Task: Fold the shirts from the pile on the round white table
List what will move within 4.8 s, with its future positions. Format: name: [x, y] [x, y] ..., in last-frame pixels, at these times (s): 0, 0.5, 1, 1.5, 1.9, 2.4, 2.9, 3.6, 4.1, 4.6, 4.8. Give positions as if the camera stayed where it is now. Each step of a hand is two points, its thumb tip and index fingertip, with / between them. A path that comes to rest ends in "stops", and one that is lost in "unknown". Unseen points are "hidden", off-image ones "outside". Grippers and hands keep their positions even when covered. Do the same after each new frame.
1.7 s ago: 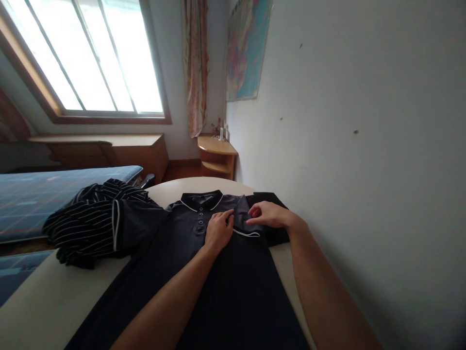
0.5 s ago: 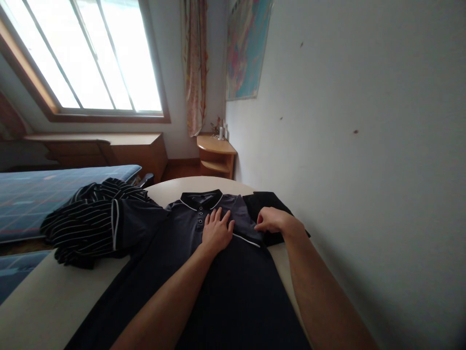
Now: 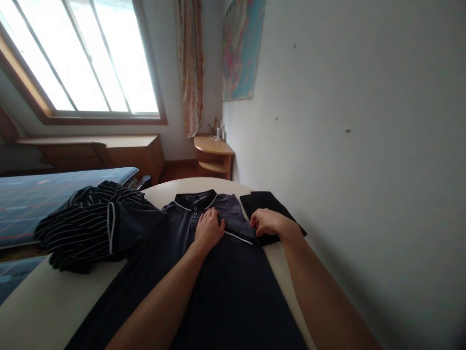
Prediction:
left hand: [222, 220]/[219, 216] [218, 219]/[216, 217] [217, 218]/[216, 223] [226, 222]/[227, 213] [229, 224]/[229, 215] [228, 223]/[229, 214] [229, 223]/[229, 213] [229, 223]/[228, 213] [218, 218]/[220, 212] [181, 209]/[174, 202] [178, 209]/[171, 202]
right hand: [260, 237]/[253, 230] [256, 232]/[250, 228] [257, 232]/[251, 232] [253, 235]/[246, 231] [239, 210]/[238, 209] [231, 193]/[230, 195] [232, 193]/[230, 195] [233, 192]/[231, 191] [222, 207]/[229, 200] [221, 207]/[228, 199] [221, 205]/[224, 200]

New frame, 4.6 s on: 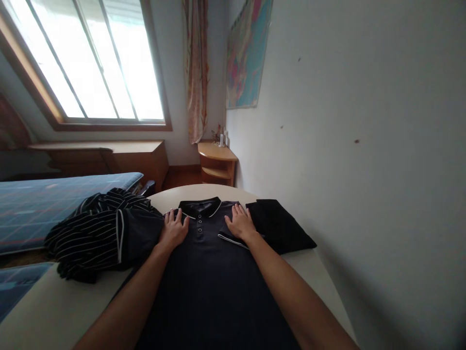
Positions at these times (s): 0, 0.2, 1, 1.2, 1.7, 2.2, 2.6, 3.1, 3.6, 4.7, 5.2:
navy polo shirt with white trim: [202, 274] [203, 274] [198, 272] [197, 271] [199, 276] [200, 286] [199, 283] [199, 283] [197, 285] [194, 287] [194, 286]
left hand: [187, 217]/[180, 209] [184, 217]/[176, 209] [210, 230]/[208, 214] [210, 229]/[207, 214] [210, 228]/[206, 215] [223, 239]/[225, 227] [224, 246]/[227, 230] [227, 245]/[233, 241] [223, 241]/[231, 230] [222, 240]/[224, 236] [218, 241]/[221, 236]
right hand: [227, 215]/[234, 206] [227, 214]/[230, 208] [219, 209]/[223, 200] [218, 208]/[226, 199] [221, 226]/[229, 214] [234, 242]/[232, 229] [261, 237]/[265, 238] [255, 231]/[257, 227] [233, 239]/[236, 236] [229, 266]/[223, 250] [228, 276]/[222, 259]

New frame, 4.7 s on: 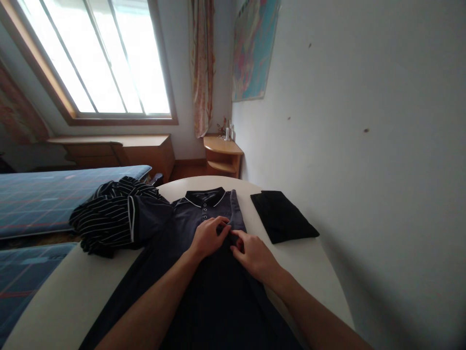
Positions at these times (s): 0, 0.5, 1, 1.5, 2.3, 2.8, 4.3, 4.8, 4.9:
navy polo shirt with white trim: [201, 264] [201, 264] [200, 265] [198, 265] [196, 260] [196, 258] [202, 263] [217, 247] [218, 246]
left hand: [227, 225]/[229, 222] [223, 227]/[226, 222] [215, 223]/[215, 219] [218, 225]/[216, 220] [217, 224]/[215, 222] [214, 223]/[214, 219] [211, 217]/[218, 211] [221, 201]/[226, 197] [221, 200]/[225, 197]
right hand: [233, 248]/[228, 235] [232, 256]/[227, 242] [226, 259]/[223, 245] [228, 223]/[228, 224] [223, 199]/[226, 196] [224, 190]/[226, 194] [214, 242]/[220, 223] [226, 223]/[230, 208] [226, 221]/[230, 207]

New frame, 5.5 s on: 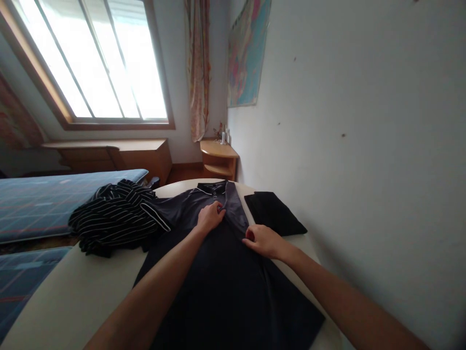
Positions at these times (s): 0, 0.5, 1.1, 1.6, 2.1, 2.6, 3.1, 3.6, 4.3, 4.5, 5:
navy polo shirt with white trim: [211, 253] [211, 251] [207, 250] [205, 251] [202, 241] [197, 240] [192, 246] stops
left hand: [224, 211]/[222, 207] [220, 207]/[220, 204] [218, 207]/[218, 206] [216, 217]/[214, 208] [208, 205]/[205, 199] [250, 275]/[246, 268] [246, 293]/[252, 286] [239, 292]/[245, 294] [260, 290]/[266, 279] [259, 285]/[261, 284] [265, 300]/[271, 292]
right hand: [244, 241]/[247, 241] [242, 266]/[238, 240] outside/[206, 289] [226, 254]/[223, 237] [236, 238]/[229, 235] [247, 241]/[236, 241] [250, 243]/[240, 244] [252, 245]/[243, 246] [252, 247]/[243, 247] [252, 244]/[243, 245] [249, 243]/[241, 243]

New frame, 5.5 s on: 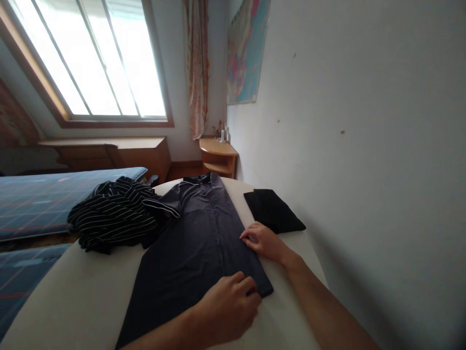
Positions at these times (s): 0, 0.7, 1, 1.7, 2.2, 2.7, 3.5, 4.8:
navy polo shirt with white trim: [191, 241] [202, 259] [208, 267] [211, 267] [212, 263] [211, 264] [211, 268] [209, 263]
left hand: [256, 313]/[257, 310] outside/[272, 347] unknown
right hand: [244, 241]/[240, 242] [238, 242]/[233, 240] [231, 249]/[228, 229] [221, 221]/[224, 212] [221, 220]/[228, 209] [221, 218]/[225, 209] [222, 215]/[227, 209] [185, 204]/[188, 207]

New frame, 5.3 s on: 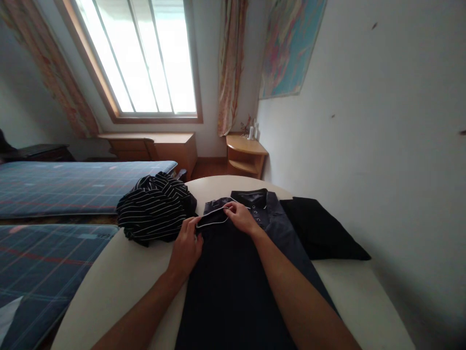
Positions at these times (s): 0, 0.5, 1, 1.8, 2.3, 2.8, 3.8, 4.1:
left hand: [197, 232]/[202, 218] [209, 244]/[214, 223] [213, 246]/[222, 245] [198, 237]/[205, 239] [196, 233]/[200, 229] stops
right hand: [224, 210]/[223, 209] [235, 206]/[234, 202] [242, 215]/[244, 213] [220, 194]/[216, 194] [215, 200]/[214, 197] [214, 203]/[214, 202] [218, 201]/[219, 201] [217, 194]/[216, 194]

